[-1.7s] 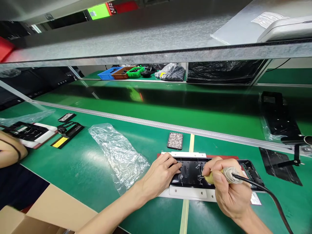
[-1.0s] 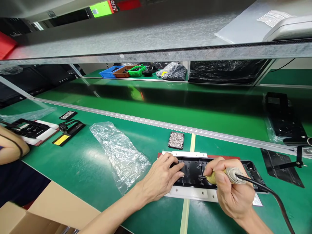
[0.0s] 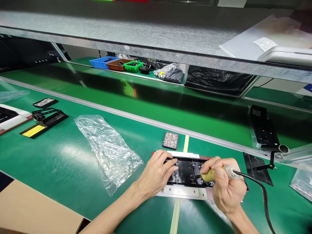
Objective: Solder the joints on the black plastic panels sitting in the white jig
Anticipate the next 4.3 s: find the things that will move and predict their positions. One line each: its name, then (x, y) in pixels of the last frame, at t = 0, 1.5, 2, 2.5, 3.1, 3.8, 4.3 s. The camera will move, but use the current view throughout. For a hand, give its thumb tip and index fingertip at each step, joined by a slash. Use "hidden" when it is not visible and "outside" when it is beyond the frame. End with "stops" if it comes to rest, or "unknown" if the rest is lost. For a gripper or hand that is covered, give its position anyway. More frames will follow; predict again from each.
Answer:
yellow-handled soldering iron with black cord: (215, 175) hidden hidden (202, 171) (214, 172) (220, 173) (220, 172)

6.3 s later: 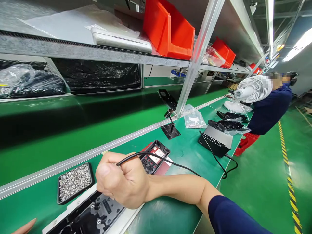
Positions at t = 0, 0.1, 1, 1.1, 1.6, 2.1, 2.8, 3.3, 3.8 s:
yellow-handled soldering iron with black cord: (111, 174) (112, 172) (146, 156) (146, 156) (153, 152) (153, 153) stops
right hand: (95, 170)/(107, 181) (94, 167)/(106, 179) (143, 133)/(149, 148) (145, 132)/(150, 147) (152, 127)/(157, 142) (151, 126)/(157, 142) (152, 127)/(159, 146) stops

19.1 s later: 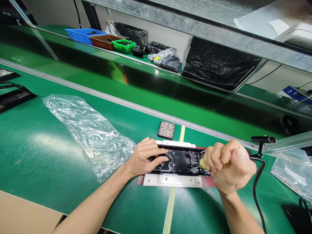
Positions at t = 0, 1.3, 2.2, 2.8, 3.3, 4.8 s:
right hand: (234, 144)/(227, 164) (232, 142)/(226, 161) (232, 143)/(224, 160) (232, 141)/(223, 160) (232, 142)/(223, 161) (222, 139)/(221, 156)

